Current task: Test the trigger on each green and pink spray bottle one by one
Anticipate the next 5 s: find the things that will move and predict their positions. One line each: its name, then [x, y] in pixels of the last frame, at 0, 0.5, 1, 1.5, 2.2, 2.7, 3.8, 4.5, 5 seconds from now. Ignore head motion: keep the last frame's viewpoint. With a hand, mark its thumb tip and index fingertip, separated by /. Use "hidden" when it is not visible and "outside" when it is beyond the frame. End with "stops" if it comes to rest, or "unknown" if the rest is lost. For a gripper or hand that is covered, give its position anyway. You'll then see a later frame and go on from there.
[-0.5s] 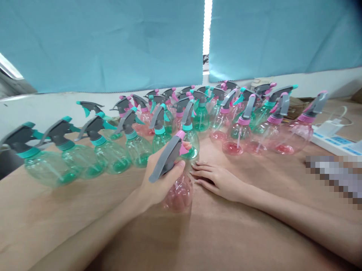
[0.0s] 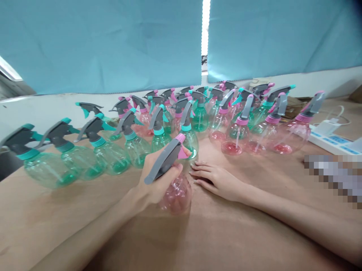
pink spray bottle with grey trigger head: [175, 181] [176, 182] [179, 180] [198, 173] [221, 149] [212, 134] stops
pink spray bottle with grey trigger head: [238, 130] [238, 130] [238, 130] [238, 130] [238, 130] [238, 130] [238, 130] [243, 141] [216, 180]
left hand: [179, 164]/[184, 159] [178, 165]/[183, 165] [182, 161]/[188, 149] [200, 154]/[203, 140] [219, 164]/[211, 147] [203, 179]/[206, 166] [218, 182]/[221, 171] [232, 167]/[232, 160] [228, 161]/[220, 148]
right hand: [197, 183]/[188, 176] [197, 183]/[189, 176] [201, 184]/[190, 176] [206, 206]/[198, 163] [219, 162]/[220, 142] [210, 146]/[215, 127] [243, 133]/[248, 120] [238, 146]/[247, 139] [203, 202]/[212, 183]

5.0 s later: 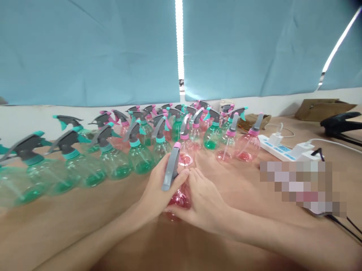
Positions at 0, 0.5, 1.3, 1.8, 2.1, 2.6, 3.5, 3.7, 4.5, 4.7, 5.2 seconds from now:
pink spray bottle with grey trigger head: [178, 187] [144, 183] stops
left hand: [187, 170]/[184, 159] [150, 167]/[156, 152] [150, 171]/[158, 163] [149, 172]/[151, 169] [151, 173]/[153, 167] [152, 173]/[160, 166] [152, 171]/[148, 170] [153, 171]/[144, 172] [153, 168]/[154, 166] [154, 168]/[159, 158] [154, 170]/[159, 158]
right hand: [164, 208]/[177, 190] [176, 196]/[169, 181] [173, 203]/[167, 184] stops

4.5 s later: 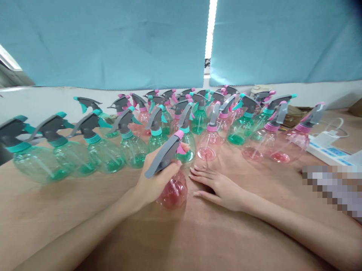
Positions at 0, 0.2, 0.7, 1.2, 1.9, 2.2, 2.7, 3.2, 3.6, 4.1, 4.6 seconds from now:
left hand: [180, 161]/[181, 158] [181, 161]/[186, 149] [180, 163]/[186, 150] [180, 161]/[184, 154] [177, 163]/[180, 158] [180, 162]/[181, 155] [178, 158]/[185, 146] [178, 159]/[185, 148] [179, 159]/[185, 149] [179, 162]/[190, 153] [177, 163]/[182, 162]

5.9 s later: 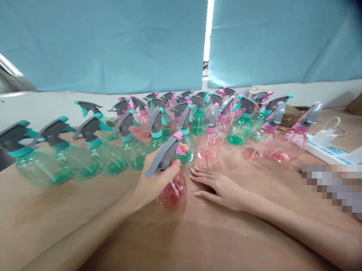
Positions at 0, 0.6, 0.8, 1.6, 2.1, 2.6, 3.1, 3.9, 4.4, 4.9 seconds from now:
left hand: [178, 162]/[186, 150] [179, 162]/[186, 150] [179, 162]/[185, 149] [176, 165]/[185, 155] [174, 166]/[180, 161] [177, 165]/[184, 157] [178, 160]/[170, 165] [178, 162]/[174, 163] [176, 164]/[183, 157] [175, 163]/[181, 162]

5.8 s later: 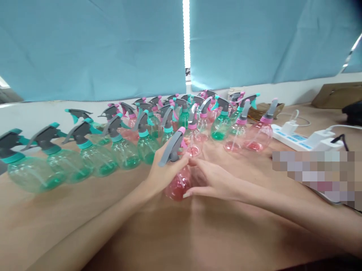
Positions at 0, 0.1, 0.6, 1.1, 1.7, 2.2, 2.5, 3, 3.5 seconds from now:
pink spray bottle with grey trigger head: [178, 170] [188, 167] [223, 148] [214, 133] [214, 130] stops
pink spray bottle with grey trigger head: [238, 129] [238, 129] [238, 129] [238, 129] [238, 129] [237, 128] [238, 129] [220, 164] [164, 186]
left hand: [186, 153]/[187, 140] [198, 152]/[198, 141] [229, 154]/[218, 134] [213, 180]/[214, 167] [213, 180]/[214, 169] [218, 172]/[219, 161] [218, 169]/[222, 165] [211, 167]/[205, 147] [175, 170]/[176, 148]
right hand: [185, 197]/[180, 159] [189, 195]/[188, 153] [218, 162]/[219, 144] [212, 141]/[218, 133] [231, 136]/[233, 129] [232, 128]/[243, 120] [233, 131]/[240, 127] [212, 173]/[220, 151] [153, 220]/[164, 180]

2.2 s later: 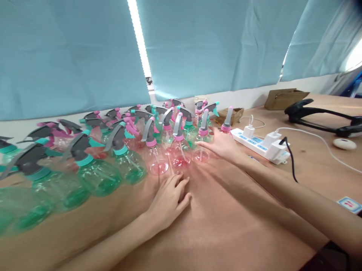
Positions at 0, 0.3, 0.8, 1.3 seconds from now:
pink spray bottle with grey trigger head: [203, 141] [203, 142] [181, 192] [100, 248]
left hand: [188, 194]/[189, 180] [186, 191]/[191, 185] [167, 202]/[162, 174] [111, 223]/[116, 188]
right hand: [198, 142]/[208, 132] [198, 145]/[206, 139] [171, 208]/[182, 173] outside/[111, 228]

